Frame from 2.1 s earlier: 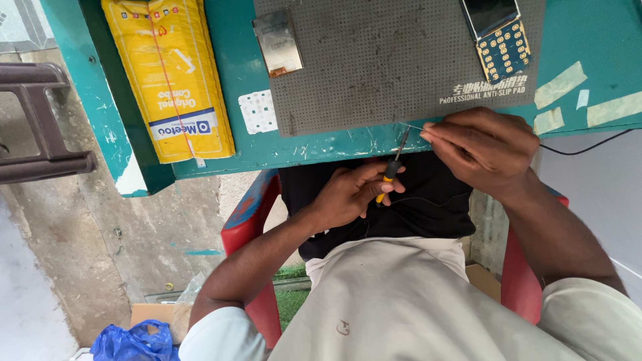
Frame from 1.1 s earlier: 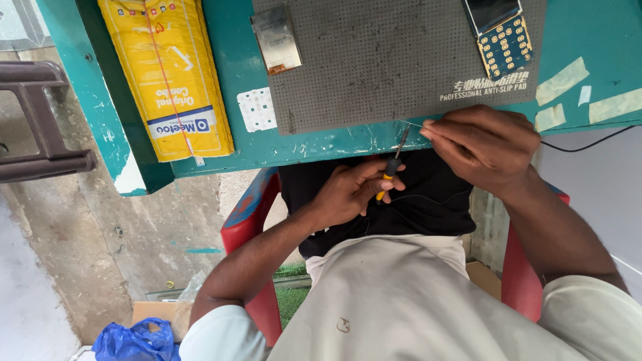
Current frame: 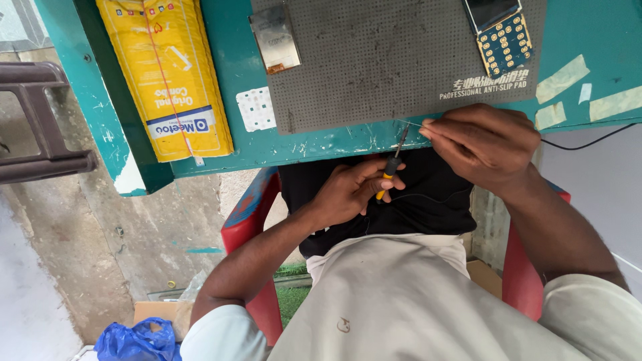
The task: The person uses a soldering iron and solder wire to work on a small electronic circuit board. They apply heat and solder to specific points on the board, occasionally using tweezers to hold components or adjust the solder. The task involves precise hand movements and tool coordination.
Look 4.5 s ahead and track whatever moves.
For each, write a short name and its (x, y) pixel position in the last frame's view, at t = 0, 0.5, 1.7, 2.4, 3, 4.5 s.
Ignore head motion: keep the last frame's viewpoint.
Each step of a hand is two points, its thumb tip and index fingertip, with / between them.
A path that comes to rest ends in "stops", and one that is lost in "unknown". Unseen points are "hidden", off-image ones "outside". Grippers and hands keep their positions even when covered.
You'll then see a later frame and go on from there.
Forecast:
thin solder wire: (412, 123) (412, 124) (413, 119) (417, 112) stops

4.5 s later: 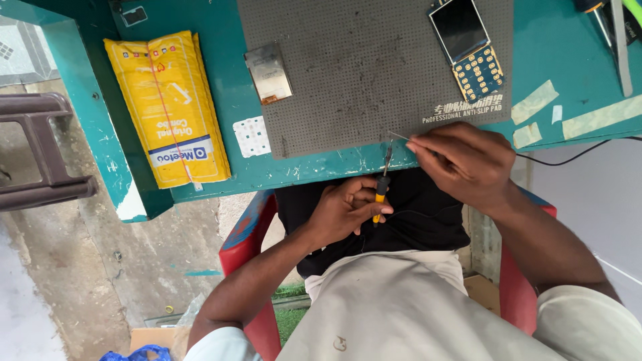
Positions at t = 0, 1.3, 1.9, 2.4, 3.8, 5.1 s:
thin solder wire: (399, 136) (395, 158) (394, 162) (402, 142) hidden hidden
left hand: (384, 207)/(382, 191) (386, 211)/(379, 191) (386, 214)/(380, 192) (384, 208)/(381, 189) (375, 198)/(393, 183) (378, 198)/(380, 186)
right hand: (411, 147)/(416, 139) (409, 158)/(412, 151) (407, 158)/(412, 153) (410, 151)/(416, 144) (406, 149)/(408, 143) outside

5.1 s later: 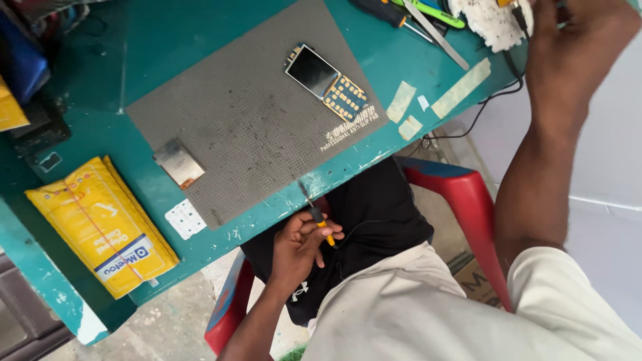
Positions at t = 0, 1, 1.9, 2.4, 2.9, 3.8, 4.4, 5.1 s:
yellow and black soldering iron: (317, 215) (324, 220) (399, 183) (478, 141) (407, 68) (404, 57) (396, 61) (389, 70)
phone circuit board with screen: (326, 83) (326, 83) (326, 83) (323, 93) (302, 124) (307, 123) (276, 159) (290, 164)
left hand: (325, 228)/(325, 217) (331, 233)/(330, 221) (363, 239)/(355, 197) (292, 108)/(309, 72) (458, 270)/(443, 241) (299, 140)/(281, 93) (278, 192)/(240, 162) (315, 172)/(278, 137)
right hand: (540, 7)/(541, 4) (496, 6)/(500, 0) (389, 207)/(385, 195) (448, 158)/(465, 135) (400, 85)/(408, 82) (393, 89)/(393, 70) (385, 94)/(387, 76) (380, 104)/(379, 86)

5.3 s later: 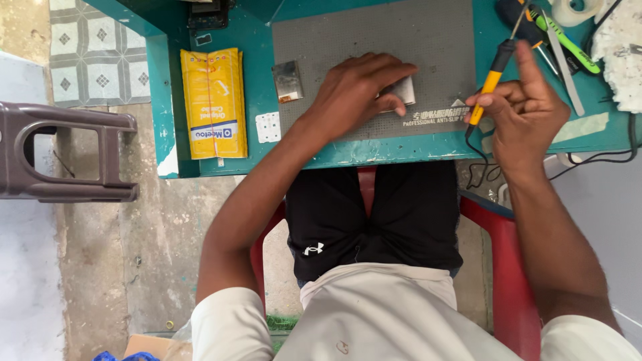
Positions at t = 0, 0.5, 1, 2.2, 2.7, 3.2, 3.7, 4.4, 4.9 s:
yellow and black soldering iron: (501, 60) (510, 60) (490, 76) (451, 100) (460, 120) (520, 200) (509, 188) (474, 156) (467, 109)
phone circuit board with screen: (395, 92) (370, 86) (372, 98) (373, 62) (371, 64) (370, 62) (368, 55) (367, 62) (368, 67)
left hand: (405, 112)/(411, 68) (376, 56)/(363, 38) (346, 89)/(335, 96) (359, 76)/(347, 65) (362, 89)/(357, 56) (362, 86)/(357, 54) (360, 79)/(355, 48) (360, 85)/(356, 52) (366, 88)/(354, 56)
right hand: (482, 89)/(516, 50) (494, 92)/(539, 46) (508, 104)/(493, 80) (452, 107)/(464, 96) (457, 139)/(459, 117) (525, 198)/(510, 206) (509, 182)/(498, 186) (472, 151)/(465, 162) (456, 138)/(451, 108)

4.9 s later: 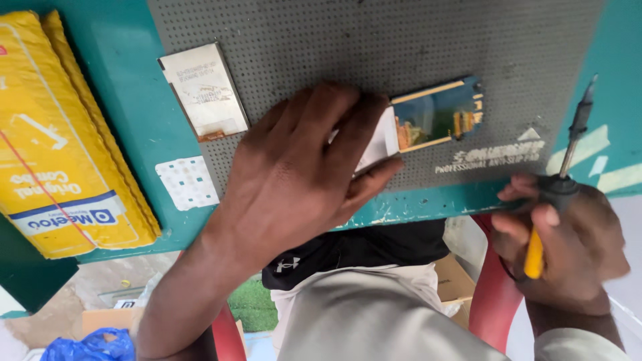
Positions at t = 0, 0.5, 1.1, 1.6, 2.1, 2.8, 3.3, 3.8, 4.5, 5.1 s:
yellow and black soldering iron: (555, 194) (560, 185) (463, 233) (361, 220) (385, 179) (370, 179) (357, 176) (376, 168) (378, 167) (358, 178)
phone circuit board with screen: (404, 124) (406, 136) (402, 149) (402, 149) (402, 138) (393, 150) (402, 149) (405, 152) (405, 147) (411, 154)
left hand: (396, 165)/(375, 99) (393, 177)/(377, 117) (425, 296)/(420, 254) (381, 255)/(362, 240) (382, 219)/(362, 192) (373, 219)/(358, 199) (378, 217)/(358, 211) (375, 216)/(361, 198) (372, 214)/(356, 197) (375, 220)/(355, 208)
right hand: (513, 212)/(537, 213) (506, 192)/(537, 196) (435, 251)/(440, 233) (466, 194)/(474, 198) (419, 156)/(427, 139) (420, 160)/(417, 129) (429, 147)/(437, 123) (442, 159)/(431, 122) (446, 140)/(438, 146) outside

